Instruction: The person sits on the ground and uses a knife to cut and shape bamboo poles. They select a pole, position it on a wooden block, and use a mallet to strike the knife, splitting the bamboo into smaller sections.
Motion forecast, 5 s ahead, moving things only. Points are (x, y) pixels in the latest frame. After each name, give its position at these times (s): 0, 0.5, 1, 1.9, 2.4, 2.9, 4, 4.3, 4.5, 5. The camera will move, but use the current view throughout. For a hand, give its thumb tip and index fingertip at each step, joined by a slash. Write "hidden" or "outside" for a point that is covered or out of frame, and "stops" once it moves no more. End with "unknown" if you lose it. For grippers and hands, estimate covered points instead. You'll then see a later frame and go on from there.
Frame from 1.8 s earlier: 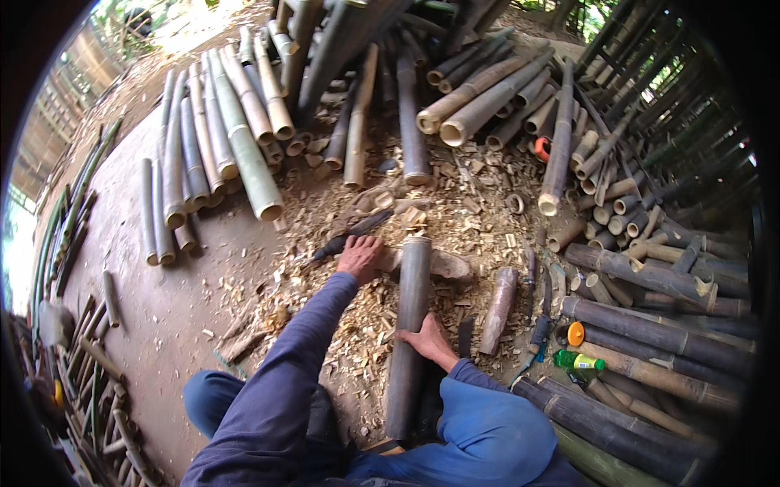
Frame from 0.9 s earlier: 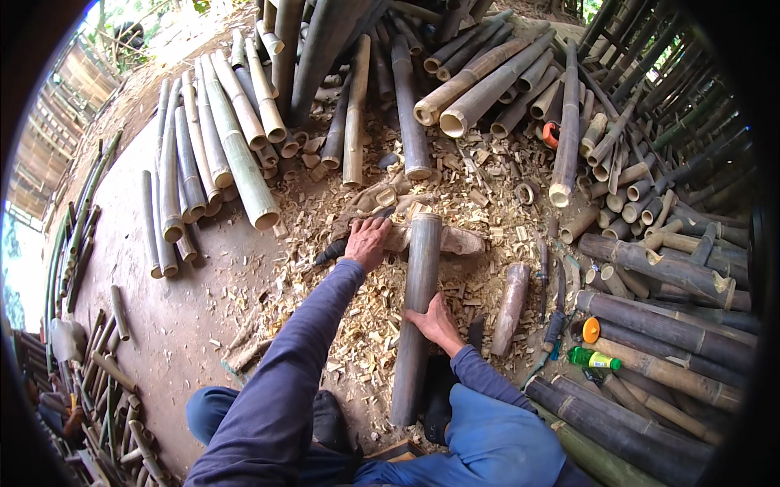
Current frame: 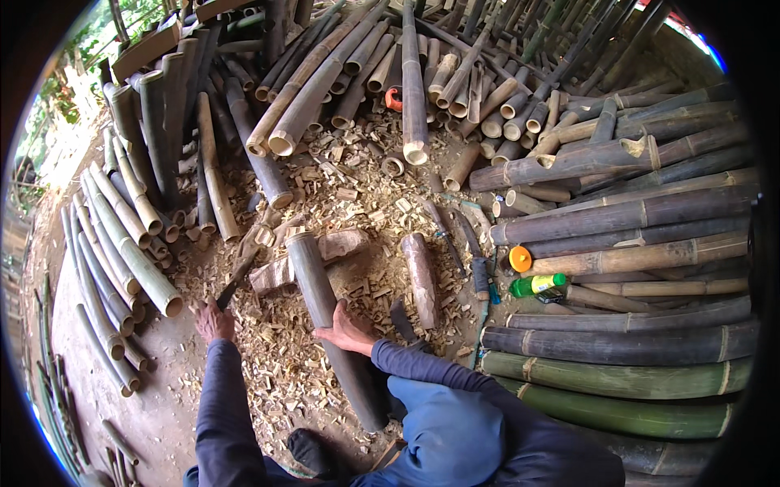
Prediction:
thick short gray bamboo section: (334, 331) (323, 339) (326, 330) (326, 330) (320, 323) (319, 314) (325, 307) stops
straight knife with dark handle: (232, 287) (379, 269) (431, 258) stops
long narrow bamboo strip: hidden hidden hidden (382, 149) (235, 303) (302, 304) (307, 305) stops
curved knife with wooden handle: (403, 325) (403, 325) (403, 325) (403, 325) (403, 325) (396, 320) (377, 316) (358, 256) (340, 255) (335, 257)
left hand: (224, 311)/(215, 302) (357, 334)/(337, 312) (324, 372)/(311, 359) (355, 210)/(318, 177) (288, 361)/(276, 346) (336, 361)/(314, 351) (349, 370)/(326, 365) stops
right hand: (315, 334)/(343, 300) (353, 293)/(348, 283) (433, 204)/(437, 217) (375, 315)/(374, 308) (318, 324)/(321, 312) (389, 326)/(400, 310) (373, 311)/(367, 311) (356, 260)/(358, 254) (339, 260)/(345, 253) (336, 262)/(342, 257)

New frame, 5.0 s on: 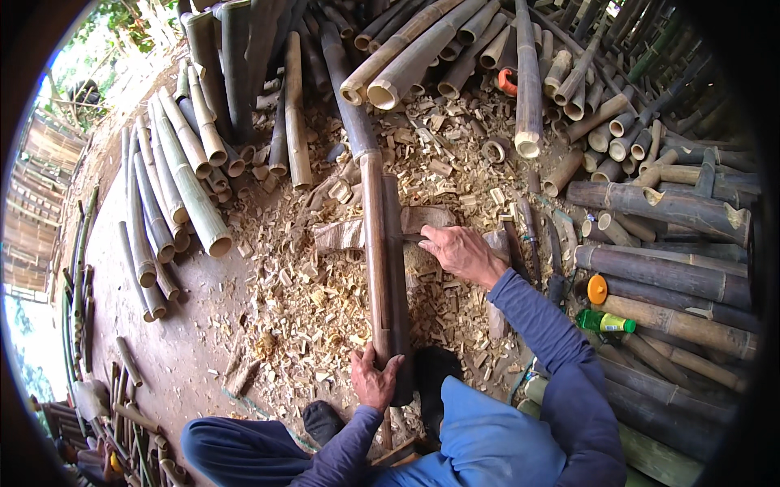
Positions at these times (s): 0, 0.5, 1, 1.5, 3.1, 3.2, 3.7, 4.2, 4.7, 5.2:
thick short gray bamboo section: (397, 290) (398, 289) (400, 289) (395, 288) (396, 312) (391, 316) (391, 317) (391, 314) (382, 323) outside
long narrow bamboo strip: (379, 278) (380, 277) (381, 275) (378, 276) (385, 305) (381, 309) (382, 307) (378, 307) (351, 294) (552, 242)
curved knife with wooden handle: (429, 240) (432, 238) (440, 244) (447, 312) (432, 403) (427, 400) (427, 398) (459, 323) (464, 345) (464, 345)
left hand: (402, 358)/(377, 349) (403, 358)/(377, 347) (402, 358)/(379, 348) (402, 358)/(377, 349) (417, 347)/(391, 334) (412, 350)/(386, 337) (412, 351)/(385, 338) (405, 351)/(379, 338) (393, 357)/(380, 352) unknown
right hand: (424, 244)/(432, 240) (433, 241)/(440, 239) (437, 247)/(444, 244) (437, 311)/(446, 309) (444, 401)/(443, 394) (438, 401)/(436, 394) (445, 397)/(445, 388) (464, 330)/(469, 304) (397, 397)/(401, 358) (499, 332)/(505, 327)

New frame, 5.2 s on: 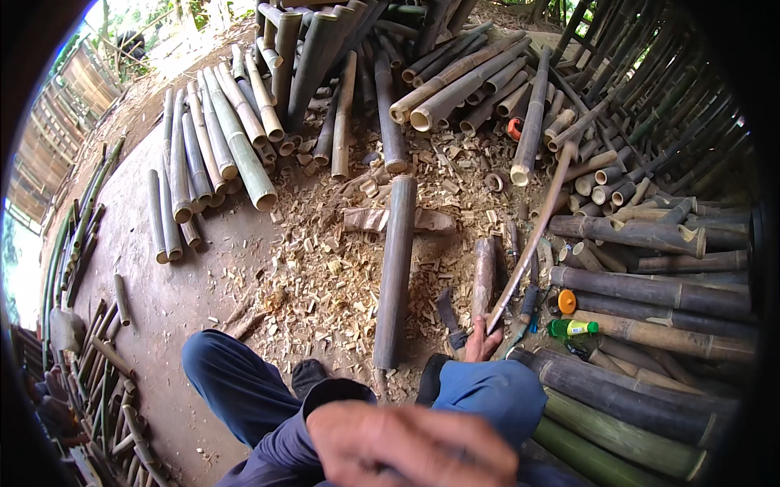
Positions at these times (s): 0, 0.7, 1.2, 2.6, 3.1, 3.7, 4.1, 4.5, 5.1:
thick short gray bamboo section: (395, 270) (398, 267) (397, 265) (402, 266) (398, 266) (402, 290) (397, 292) (405, 272) (395, 281)
straight knife with dark handle: (507, 276) (507, 276) (507, 276) (427, 228) (494, 249) (488, 294) stops
long narrow bamboo strip: (534, 241) (522, 263) (527, 257) stops
left hand: outside (404, 291)/(373, 278) (407, 292)/(383, 285) (410, 296)/(389, 290) (412, 289)/(392, 286) (422, 306)/(393, 297) (413, 252)/(396, 249) (422, 200)/(427, 192) (420, 211)/(408, 210)
right hand: (484, 319)/(489, 319) (513, 295)/(527, 295) (511, 273)/(514, 265) (441, 237)/(449, 236) (496, 270)/(504, 262) (480, 310)/(501, 312) (471, 309)/(492, 311) (476, 308)/(497, 309) (477, 317)/(491, 321)

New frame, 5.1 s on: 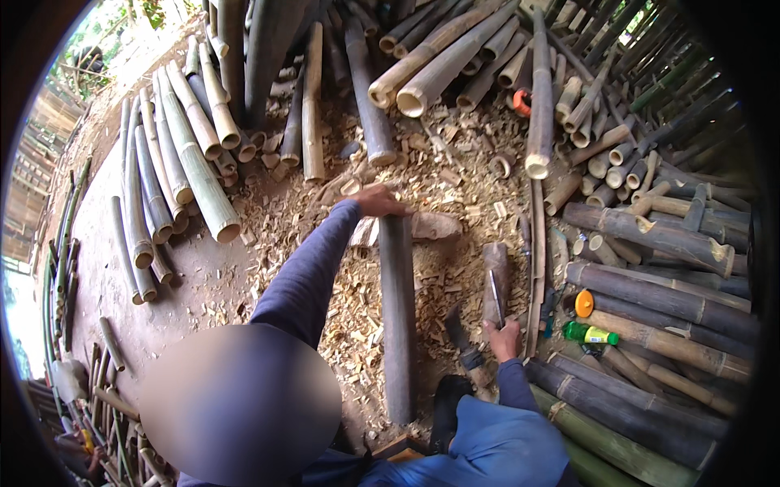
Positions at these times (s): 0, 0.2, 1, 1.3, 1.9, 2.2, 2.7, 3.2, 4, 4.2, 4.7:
thick short gray bamboo section: (397, 310) (406, 306) (412, 294) (408, 269) stops
straight knife with dark handle: (497, 304) (507, 310) (506, 315) (494, 321) (495, 324) (497, 312) (479, 315) (403, 240) (481, 275) (474, 281) (436, 292)
slender gray-brown bamboo pole: (294, 119) (294, 119) (294, 119) (294, 119) (294, 119) (294, 119) (305, 120) (347, 197) (362, 210) (353, 209) (343, 202)
thick tan-brown bamboo pole: (428, 47) (428, 47) (428, 47) (428, 47) (463, 38) (454, 42) stops
thick gray-beige bamboo pole: (456, 56) (456, 56) (456, 56) (456, 56) (482, 49) stops
left hand: (419, 213)/(404, 209) (427, 217)/(409, 215) (420, 221)/(413, 213) (422, 103)/(369, 75) (450, 83)/(417, 59) (360, 148)/(336, 133) (311, 178)/(296, 179) (387, 309)/(392, 305) (368, 200)/(371, 206) (359, 203)/(363, 207) (365, 220)/(356, 216)
right hand: (489, 324)/(504, 325) (492, 328)/(507, 330) (486, 330)/(504, 332) (488, 336)/(505, 336) (489, 338)/(506, 337) (494, 325)/(508, 315) (475, 327)/(477, 324) (400, 262)/(392, 271) (466, 283)/(455, 280) (462, 293)/(449, 287) (430, 308)/(411, 314)

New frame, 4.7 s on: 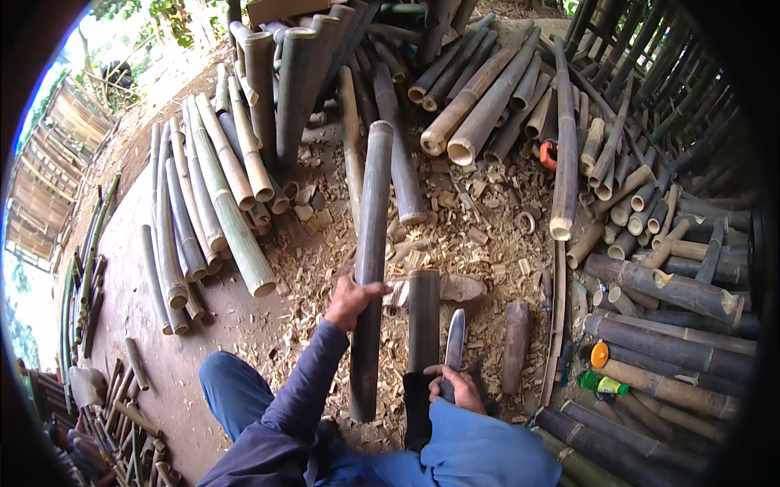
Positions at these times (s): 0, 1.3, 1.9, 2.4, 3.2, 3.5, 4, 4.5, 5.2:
straight knife with dark handle: (453, 351) (486, 294) (487, 271) (477, 284) (499, 327) (468, 332) (470, 294) stops
slender gray-brown bamboo pole: (369, 270) (548, 335) (521, 306) (526, 304) (327, 238) (323, 270) (320, 248) (334, 272) (438, 235)
left hand: (390, 286)/(381, 280) (542, 357)/(557, 297) (525, 313)/(526, 265) (523, 304)/(523, 258) (344, 259)/(323, 250) (334, 296)/(312, 284) (326, 281)/(304, 262) (335, 279)/(334, 275) (389, 300)/(388, 294)
right hand: (447, 367)/(430, 371) (468, 354)/(471, 352) (482, 330)/(486, 323) (490, 328)/(494, 320) (492, 341)/(486, 348) (460, 351)/(453, 349) (459, 321)/(481, 302) (395, 364)/(403, 339) (449, 374)/(438, 343)

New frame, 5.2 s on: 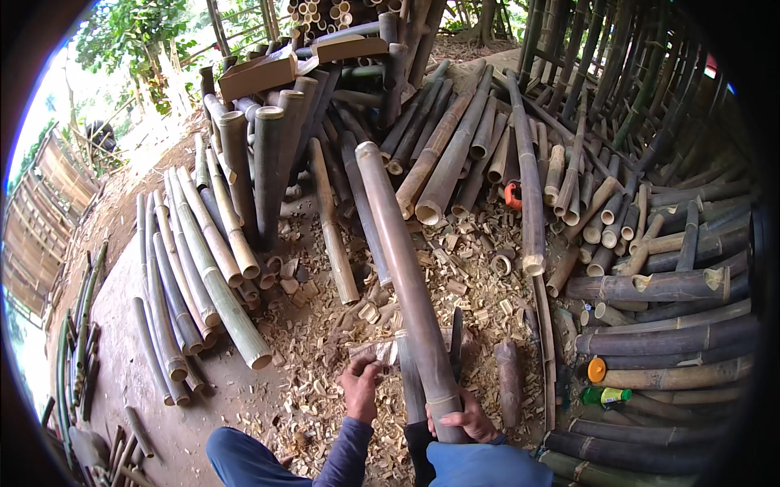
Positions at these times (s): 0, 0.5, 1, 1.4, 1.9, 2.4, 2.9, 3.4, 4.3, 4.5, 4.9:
slender gray-brown bamboo pole: (413, 296) (428, 293) (514, 239) (555, 175) (547, 168) stops
dark gray bamboo pole: (484, 127) (484, 127) (484, 127) (484, 127) (484, 127) (487, 131) (484, 132) (485, 179) (289, 247) (373, 218) (420, 225)
left hand: (377, 361)/(376, 356) (371, 328)/(365, 322) (383, 327)/(372, 325) (389, 331)/(377, 328) (387, 328)/(374, 327) (391, 341)/(379, 339) (390, 344)/(378, 344) (390, 337)/(381, 336) (352, 302)/(332, 286) (425, 285)/(391, 249) (449, 299)/(414, 257)
right hand: (443, 420)/(429, 394) (444, 409)/(440, 382) (500, 333)/(511, 309) (548, 199)/(564, 191) (528, 194)/(538, 185) (495, 149)/(499, 164) (494, 145)/(484, 154) (470, 251)/(489, 236) (441, 405)/(444, 384) (421, 424)/(419, 409) (431, 407)/(433, 401)

